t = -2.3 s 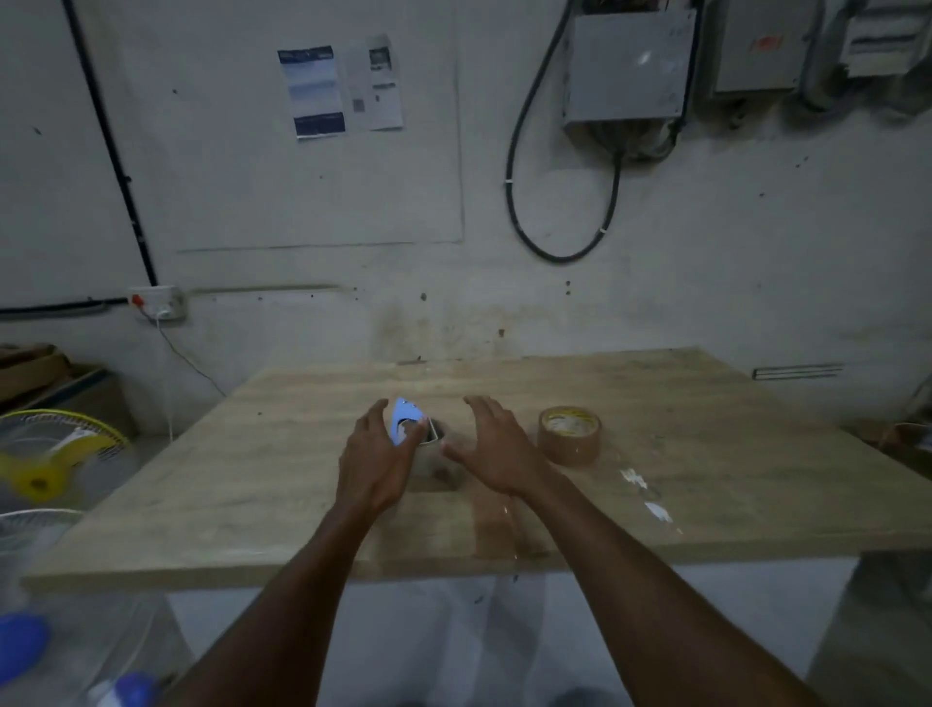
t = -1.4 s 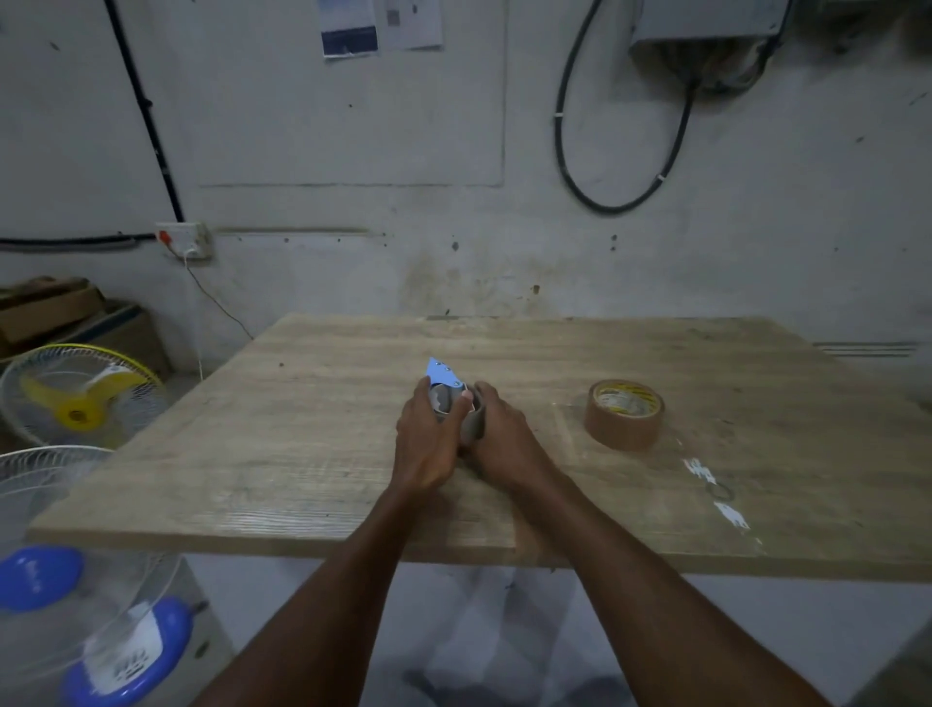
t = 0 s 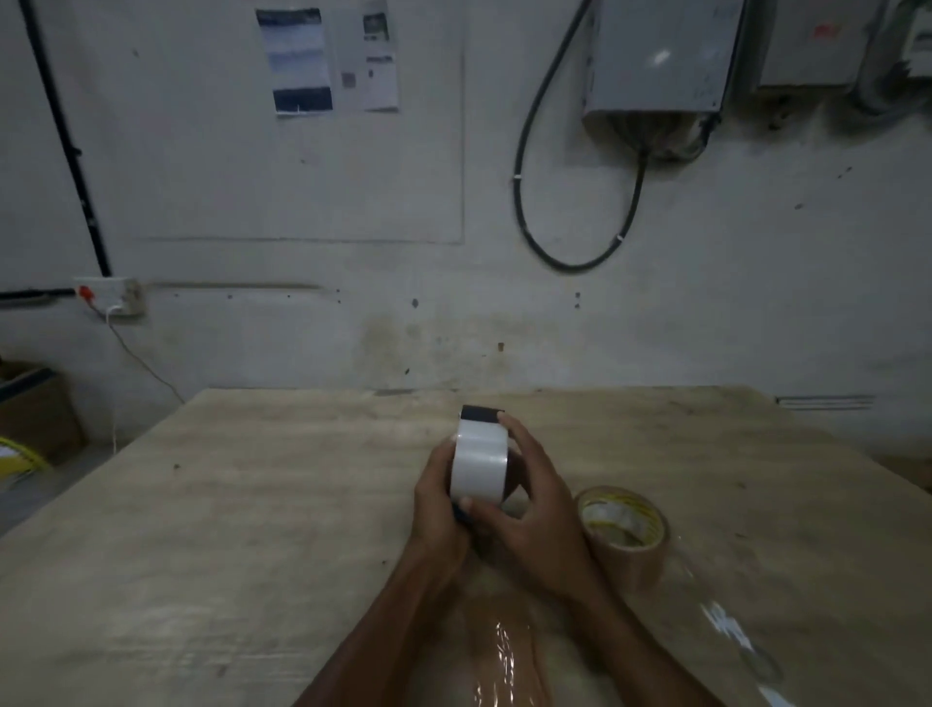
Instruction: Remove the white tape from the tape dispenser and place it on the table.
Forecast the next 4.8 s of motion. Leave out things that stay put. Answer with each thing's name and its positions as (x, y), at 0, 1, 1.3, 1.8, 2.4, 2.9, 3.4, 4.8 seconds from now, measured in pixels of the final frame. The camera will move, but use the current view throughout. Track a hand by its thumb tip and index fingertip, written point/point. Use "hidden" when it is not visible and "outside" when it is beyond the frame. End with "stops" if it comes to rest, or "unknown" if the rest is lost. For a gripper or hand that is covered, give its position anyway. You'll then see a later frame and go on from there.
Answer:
blue tape dispenser: (475, 437) (471, 512) (469, 514) (468, 511) (471, 506) (468, 511) (467, 512) (451, 480)
white tape roll: (479, 464) (478, 479) (474, 479) (476, 477) (475, 461) (473, 468) (477, 470) (523, 438)
left hand: (451, 445)/(490, 449) (449, 436)/(489, 453) (447, 439)/(488, 456) (439, 439)/(479, 450) (456, 445)/(494, 468) (442, 439)/(484, 450) (447, 440)/(490, 455) (418, 445)/(458, 445)
right hand: (462, 499)/(503, 414) (473, 490)/(471, 469) (469, 490)/(467, 473) (472, 482)/(471, 477) (468, 421)/(473, 436) (466, 481)/(491, 412) (473, 465)/(492, 417) (538, 428)/(521, 413)

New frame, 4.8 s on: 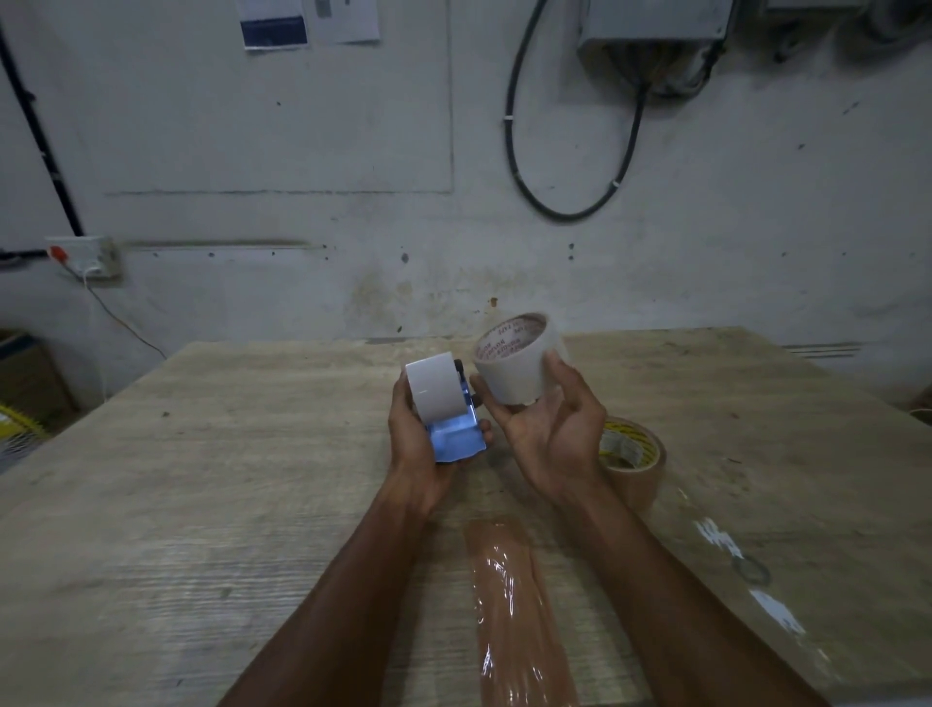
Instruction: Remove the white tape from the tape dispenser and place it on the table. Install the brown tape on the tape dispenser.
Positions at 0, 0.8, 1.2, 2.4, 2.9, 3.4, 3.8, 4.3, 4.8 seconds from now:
blue tape dispenser: (447, 413) (463, 418) (484, 421) (498, 421) (501, 422) (497, 418) (493, 417) stops
white tape roll: (520, 359) (571, 296) (720, 308) (764, 386) (746, 411) (744, 412) (755, 417) stops
brown tape roll: (631, 459) (631, 459) (631, 459) (631, 459) (631, 459) (631, 459) (631, 459) (603, 458) (602, 454)
left hand: (413, 380)/(454, 381) (432, 376)/(481, 382) (458, 372)/(513, 388) (474, 380)/(530, 403) (486, 378)/(538, 405) (482, 398)/(528, 391) (476, 374)/(523, 392) (468, 373)/(512, 394) (468, 374)/(515, 398)
right hand: (535, 349)/(517, 344) (605, 290)/(555, 300) (754, 296)/(694, 310) (718, 395)/(789, 370) (711, 415)/(788, 387) (727, 385)/(760, 357) (642, 385)/(658, 368) (570, 456)/(618, 401) (564, 461)/(630, 408)

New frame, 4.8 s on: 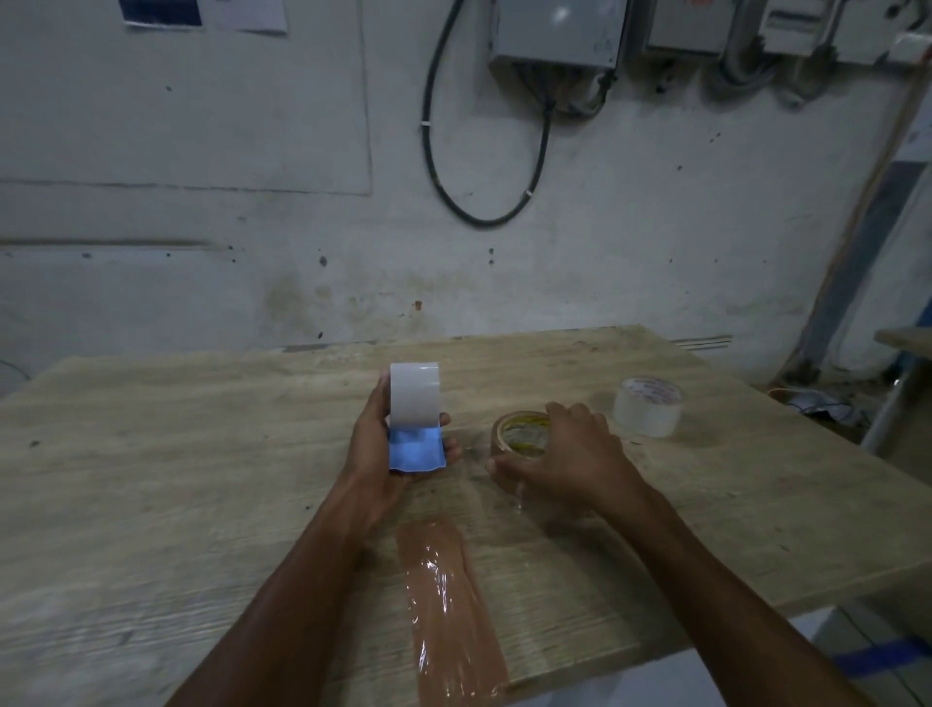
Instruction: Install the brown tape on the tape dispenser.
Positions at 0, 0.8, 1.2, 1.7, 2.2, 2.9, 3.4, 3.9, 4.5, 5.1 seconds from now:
blue tape dispenser: (415, 420) (392, 410) (393, 417) (400, 418) (405, 420) (412, 426) (413, 442) (409, 447) (393, 438) (389, 439)
brown tape roll: (523, 446) (469, 361) (483, 365) (491, 369) (482, 374) (453, 391) (435, 396) (436, 402) (426, 419) (420, 426)
left hand: (394, 378)/(442, 400) (361, 378)/(404, 376) (361, 380)/(407, 380) (374, 378)/(423, 380) (378, 377)/(426, 387) (398, 382)/(431, 383) (399, 379)/(414, 391) (398, 378)/(428, 388) (380, 377)/(429, 387) (372, 379)/(424, 387)
right hand: (490, 457)/(548, 403) (469, 408)/(485, 349) (479, 426)/(485, 340) (488, 393)/(466, 341) (473, 393)/(473, 347) (461, 392)/(442, 370) (449, 398)/(438, 394) (447, 401)/(428, 401) (438, 402)/(418, 416) (435, 407)/(412, 426)

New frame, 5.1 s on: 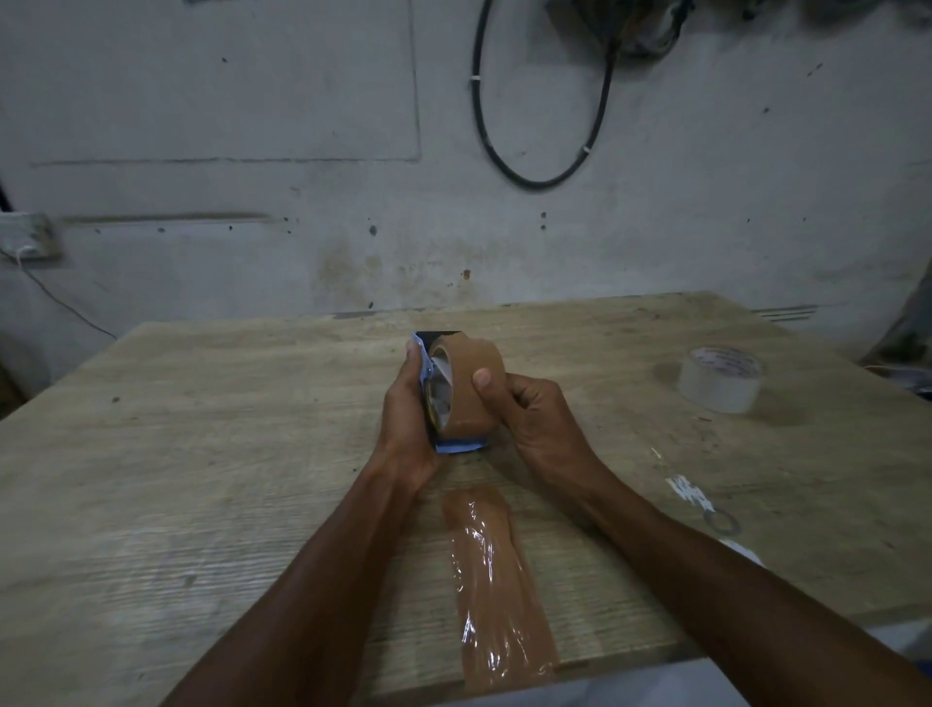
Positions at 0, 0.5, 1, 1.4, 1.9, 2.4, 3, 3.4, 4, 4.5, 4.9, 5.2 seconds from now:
blue tape dispenser: (435, 405) (437, 398) (430, 395) (427, 393) (425, 389) (457, 344) (452, 342) (450, 350) (459, 375) (461, 368) (461, 354) (463, 352)
brown tape roll: (466, 388) (468, 385) (455, 389) (454, 389) (453, 390) (470, 401) (478, 402) (479, 401) (484, 398) (488, 399) stops
left hand: (418, 344)/(472, 353) (428, 337)/(479, 353) (418, 333)/(472, 357) (415, 332)/(469, 355) (411, 331)/(466, 354) (430, 337)/(480, 357) (436, 332)/(478, 354) (435, 330)/(479, 354) (492, 350)/(502, 360) (495, 365)/(497, 356) (495, 367)/(480, 345) (497, 373)/(482, 344)
right hand: (482, 373)/(459, 393) (486, 370)/(460, 380) (463, 399)/(454, 389) (461, 395)/(453, 397) (460, 398)/(454, 399) (487, 363)/(498, 342) (469, 345)/(472, 338) (479, 344)/(479, 345) (491, 339)/(496, 346) (492, 343)/(491, 342) (495, 346)/(489, 330) (502, 324)/(498, 337)

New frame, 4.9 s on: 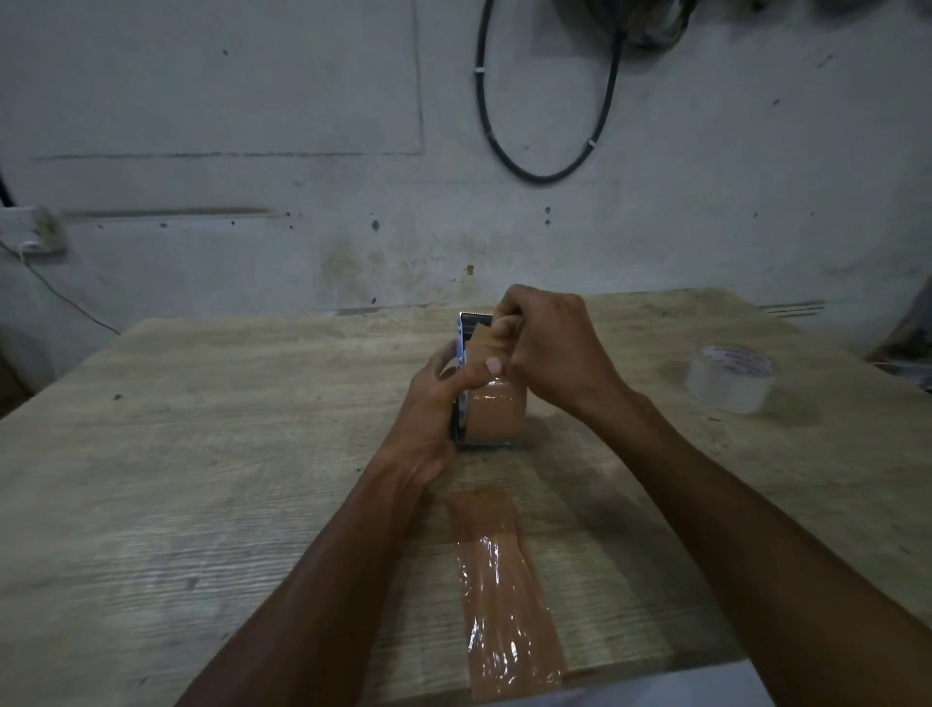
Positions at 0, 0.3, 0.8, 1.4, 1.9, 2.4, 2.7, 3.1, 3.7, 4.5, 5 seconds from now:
blue tape dispenser: (466, 353) (468, 351) (469, 355) (469, 334) (471, 332) (461, 342) (449, 343) (449, 343) (457, 348) (461, 347) (465, 349)
brown tape roll: (495, 394) (499, 393) (499, 398) (490, 410) (488, 406) (488, 418) (483, 420) (483, 419) (492, 422) stops
right hand: (501, 345)/(494, 329) (508, 323)/(504, 335) (497, 337)/(502, 341) (494, 330)/(492, 332) (505, 324)/(502, 337) (504, 335)/(496, 352) (500, 341)/(492, 359) (509, 361)/(503, 360) (501, 333)/(498, 344) (504, 343)/(497, 351) (505, 327)/(498, 323)

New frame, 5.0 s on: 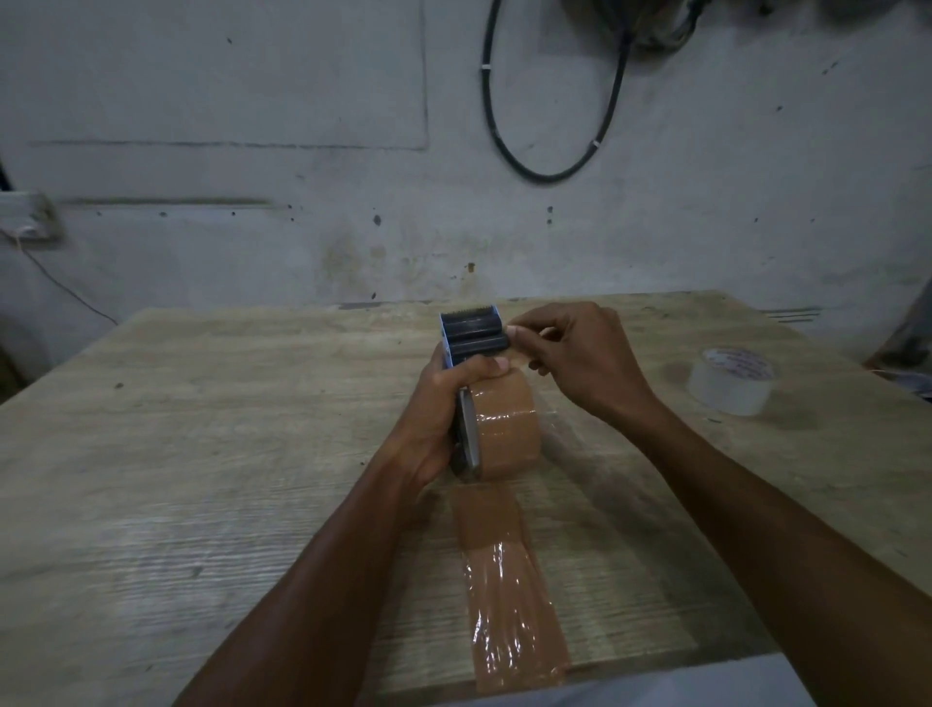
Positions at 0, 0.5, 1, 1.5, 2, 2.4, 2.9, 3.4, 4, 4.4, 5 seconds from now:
brown tape roll: (501, 424) (503, 425) (511, 430) (512, 430) (512, 435) (517, 430) (510, 437) (513, 440) (515, 436) stops
left hand: (508, 369)/(495, 343) (508, 368)/(499, 345) (517, 375)/(500, 343) (519, 377)/(498, 342) (518, 382)/(504, 344) (519, 371)/(514, 354) (518, 380)/(507, 350) (524, 383)/(512, 356) (522, 378)/(510, 353) stops
right hand: (513, 324)/(505, 320) (510, 323)/(507, 326) (511, 324)/(514, 324) (509, 318)/(515, 320) (523, 317)/(532, 325) (511, 311)/(517, 323) (506, 306)/(509, 311) (499, 299)/(501, 310) (494, 294)/(491, 299) (492, 296)/(490, 295) (513, 270)/(515, 268)

